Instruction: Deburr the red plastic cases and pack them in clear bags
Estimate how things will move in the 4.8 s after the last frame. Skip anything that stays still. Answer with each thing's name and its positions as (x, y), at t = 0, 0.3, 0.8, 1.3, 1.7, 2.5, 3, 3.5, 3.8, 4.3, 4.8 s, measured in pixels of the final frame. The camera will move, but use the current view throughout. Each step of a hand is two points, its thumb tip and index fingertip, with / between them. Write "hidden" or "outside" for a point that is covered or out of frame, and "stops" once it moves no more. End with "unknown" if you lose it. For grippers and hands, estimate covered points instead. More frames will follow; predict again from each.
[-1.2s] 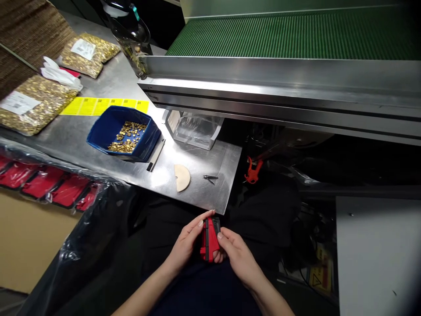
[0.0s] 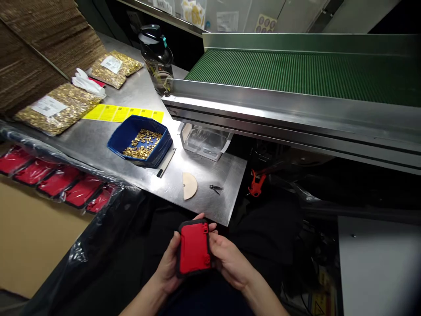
red and black plastic case: (194, 248) (176, 255) (175, 272) (186, 299) (190, 295) (188, 296) (187, 297) (186, 294) (186, 294) (180, 286) (165, 266)
half-round beige deburring tool: (189, 185) (190, 187) (202, 242) (200, 300) (190, 297) (193, 286) (195, 281) (183, 292) (191, 282) (186, 275) (190, 176)
left hand: (180, 229)/(198, 216) (157, 238)/(175, 226) (160, 243)/(184, 239) (177, 256)/(196, 262) (181, 256)/(198, 266) (182, 254)/(197, 276) (183, 254)/(194, 280) (187, 252)/(196, 280) (187, 251)/(196, 278) (178, 250)/(188, 268) (159, 242)/(171, 233)
right hand: (209, 237)/(199, 248) (192, 193)/(199, 188) (196, 244)/(196, 241) (197, 308)/(202, 312) (200, 307)/(204, 308) (194, 307)/(203, 304) (194, 297)/(202, 297) (190, 304)/(201, 299) (194, 305)/(204, 300) (188, 283)/(198, 278) (234, 184)/(233, 183)

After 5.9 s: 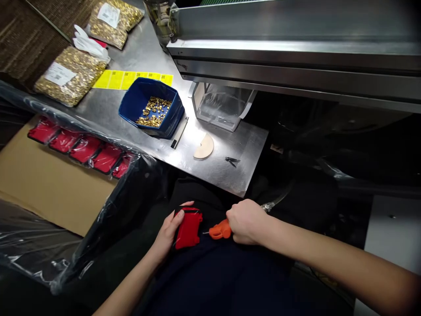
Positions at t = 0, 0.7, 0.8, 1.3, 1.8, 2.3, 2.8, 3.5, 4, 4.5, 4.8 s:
red and black plastic case: (188, 228) (209, 236) (199, 233) (205, 201) (215, 174) (216, 167) stops
orange air blow gun: (222, 230) (237, 216) (239, 218) (281, 189) (267, 158) (269, 157) (273, 156) hidden hidden hidden hidden
clear plastic bag: hidden hidden hidden hidden hidden hidden hidden (218, 105) (229, 119) (233, 146) (221, 162)
left hand: (184, 209)/(191, 202) (192, 242)/(222, 212) (196, 243)/(212, 203) (206, 188)/(206, 178) (214, 165)/(207, 158) (208, 162)/(206, 155) (227, 109)/(225, 106) (224, 111)/(224, 112) (241, 106)/(227, 115) (221, 147)/(216, 150) (209, 150)/(202, 155)
right hand: (236, 229)/(239, 226) (259, 216)/(259, 211) (256, 219)/(256, 212) (277, 187)/(272, 177) (271, 155)/(269, 146) (275, 156)/(267, 149) (289, 162)/(281, 151) (308, 166)/(301, 164) (225, 132)/(227, 126) (250, 149)/(257, 165) (232, 171)/(239, 178)

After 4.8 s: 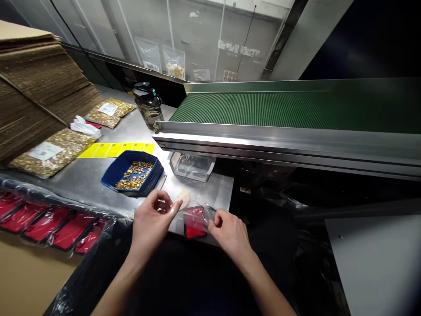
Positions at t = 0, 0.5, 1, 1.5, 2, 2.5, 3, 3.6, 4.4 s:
red and black plastic case: (195, 223) (192, 224) (193, 225) (196, 221) (201, 250) (203, 264) (203, 278) (211, 280) (213, 259)
clear plastic bag: (196, 217) (162, 279) (173, 267) (157, 268) (174, 262) (189, 249) (195, 262) (202, 268) (213, 252)
left hand: (185, 209)/(179, 214) (150, 283)/(138, 299) (156, 263)/(153, 284) (141, 269)/(136, 281) (164, 258)/(162, 268) (180, 269)/(184, 267) (189, 273)/(192, 274) (202, 273)/(193, 274) (209, 277)/(207, 261)
right hand: (207, 223)/(213, 229) (190, 235)/(191, 211) (195, 227)/(200, 214) (193, 233)/(192, 241) (203, 275)/(200, 262) (208, 281)/(207, 282) (219, 295)/(212, 296) (219, 298)/(213, 298) (219, 278)/(215, 274)

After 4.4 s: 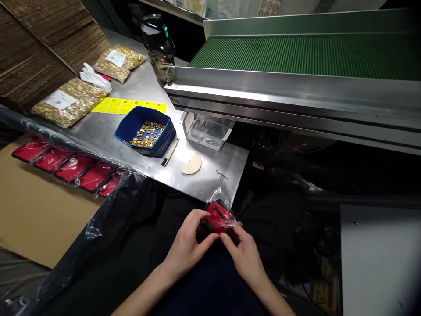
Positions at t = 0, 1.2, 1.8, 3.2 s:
red and black plastic case: (220, 218) (203, 236) (201, 248) (196, 237)
clear plastic bag: (220, 212) (207, 234) (201, 247) (197, 234)
left hand: (215, 232)/(214, 218) (203, 248)/(206, 207) (202, 255)/(216, 220) (206, 234)/(210, 216)
right hand: (223, 234)/(220, 230) (228, 236)/(225, 240) (221, 234)/(212, 233) (207, 217)/(213, 223)

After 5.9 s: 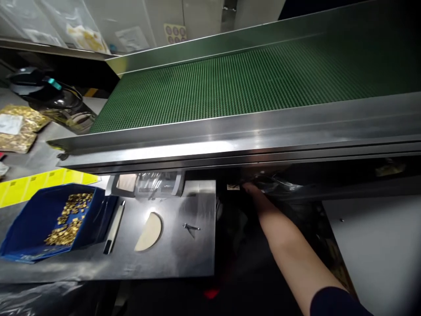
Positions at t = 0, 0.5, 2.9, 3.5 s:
orange air blow gun: (211, 294) hidden (250, 211) (246, 211)

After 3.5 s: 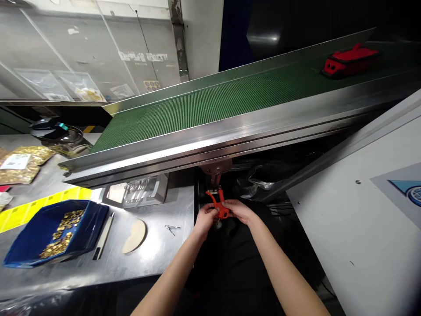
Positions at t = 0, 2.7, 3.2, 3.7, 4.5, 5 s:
orange air blow gun: (220, 209) hidden (194, 206) stops
small brass inserts: hidden hidden hidden (134, 283) (171, 273) hidden

